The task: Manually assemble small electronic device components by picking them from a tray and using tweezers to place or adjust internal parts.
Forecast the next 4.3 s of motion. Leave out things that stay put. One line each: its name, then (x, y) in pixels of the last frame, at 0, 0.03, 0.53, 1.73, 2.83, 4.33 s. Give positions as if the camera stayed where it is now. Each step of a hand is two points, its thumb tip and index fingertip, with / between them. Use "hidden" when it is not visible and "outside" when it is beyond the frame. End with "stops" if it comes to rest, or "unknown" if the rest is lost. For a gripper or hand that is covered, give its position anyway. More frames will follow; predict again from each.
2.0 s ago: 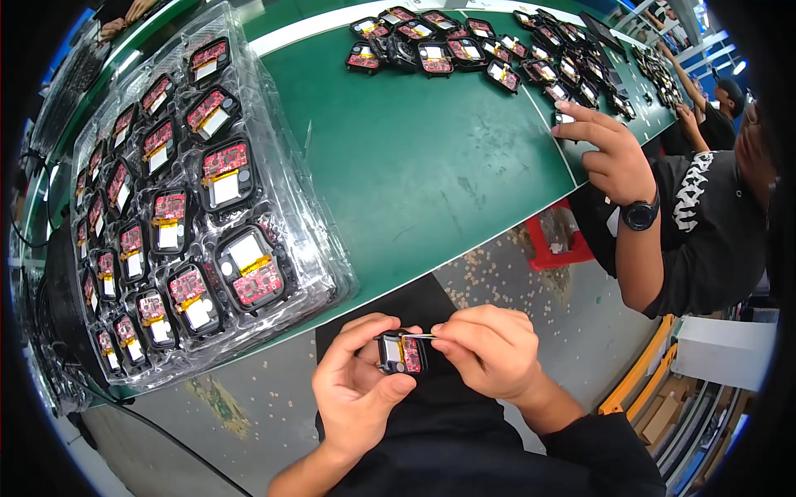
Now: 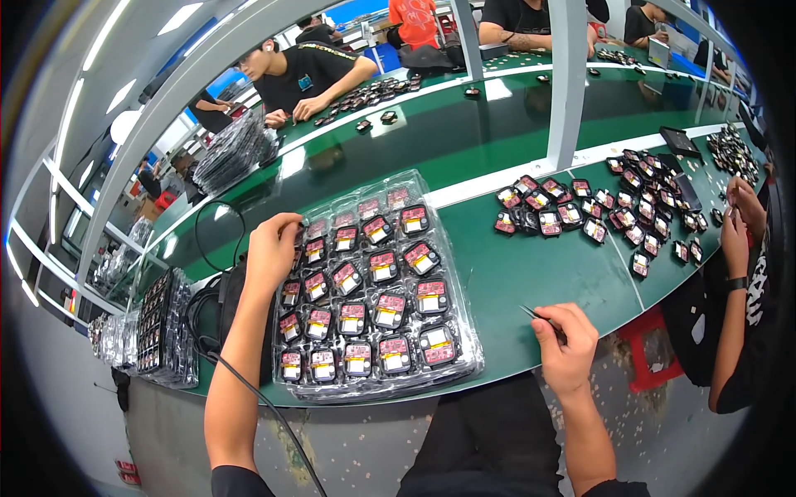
metal tweezers: (540, 318) (539, 317) (526, 317) hidden (506, 412) (501, 416)
black watch case with red circuit board: (639, 265) (639, 265) (639, 265) (546, 355) (484, 415) (486, 422)
left hand: (298, 229)/(297, 224) (296, 230)/(298, 224) (296, 239)/(294, 224) (513, 470)/(514, 439) (486, 439)/(474, 400) (486, 442)/(479, 404)
right hand: (533, 320)/(539, 311) (533, 319)/(539, 311) (525, 321)/(530, 311) (539, 378)/(559, 353) (507, 417)/(512, 409) (507, 419)/(512, 412)

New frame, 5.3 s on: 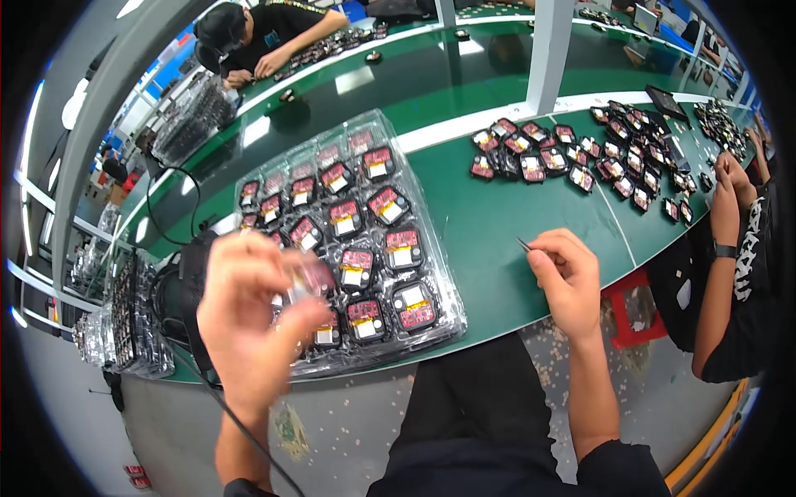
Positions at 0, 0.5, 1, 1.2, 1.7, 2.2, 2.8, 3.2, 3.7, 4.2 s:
metal tweezers: (527, 247) (528, 245) (511, 249) (507, 243) (522, 231) (513, 238) (527, 241) (530, 240) (549, 249) (567, 257)
black watch case with red circuit board: (306, 280) (269, 183) hidden hidden hidden hidden (268, 180) stops
black watch case with red circuit board: (581, 179) (581, 179) (581, 179) (581, 179) (581, 179) (581, 179) (581, 179) (581, 179) (574, 176) (546, 233)
left hand: (327, 306)/(284, 282) (282, 174)/(274, 169) (264, 194)/(262, 163) (273, 262)/(270, 219) (282, 382)/(239, 290) (312, 423)/(261, 359) (321, 394)/(298, 370) (304, 376)/(293, 365) (332, 389)/(302, 381) (490, 421)/(489, 413)
right hand: (530, 255)/(533, 250) (530, 252)/(531, 251) (515, 257)/(512, 246) (518, 257)/(513, 236) (537, 274)/(540, 238) (523, 254)/(519, 239) (537, 254)/(531, 238) (540, 252)/(536, 234) (578, 201)/(588, 180) (554, 254)/(565, 238)

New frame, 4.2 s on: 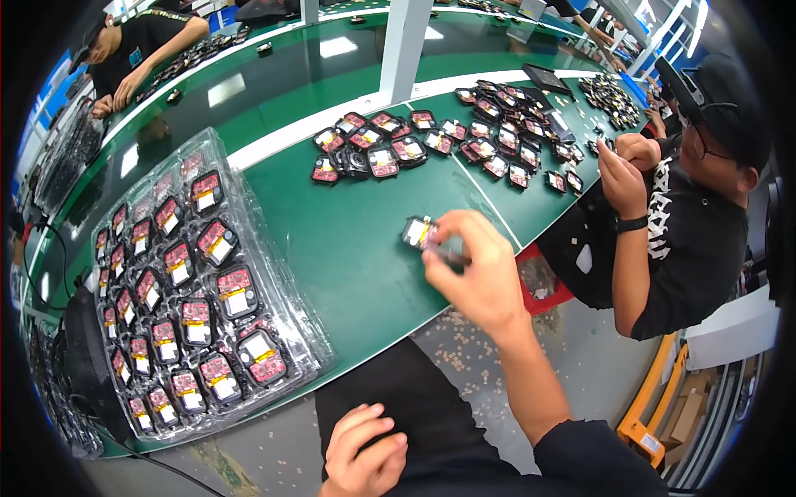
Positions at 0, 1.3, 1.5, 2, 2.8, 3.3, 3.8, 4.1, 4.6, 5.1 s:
metal tweezers: (448, 256) (389, 402) (377, 405) (381, 405) (380, 405) (380, 406) (386, 406) (390, 407) (419, 372) (395, 240)
black watch case with red circuit board: (419, 234) (363, 415) (348, 418) (354, 420) (357, 420) (359, 419) (365, 416) (363, 418) (360, 454) (126, 254)
left hand: (405, 441)/(400, 435) (387, 449)/(353, 390) (367, 448)/(340, 394) (379, 446)/(343, 394) (383, 441)/(348, 396) (382, 439)/(348, 396) (383, 435)/(354, 392) (381, 437)/(357, 393) (392, 480)/(357, 432) (138, 271)/(108, 255)
right hand: (432, 255)/(442, 235) (405, 402)/(389, 391) (397, 401)/(380, 393) (401, 405)/(384, 393) (394, 410)/(387, 399) (395, 409)/(386, 398) (401, 406)/(390, 397) (410, 405)/(397, 396) (424, 378)/(414, 363) (400, 251)/(399, 242)

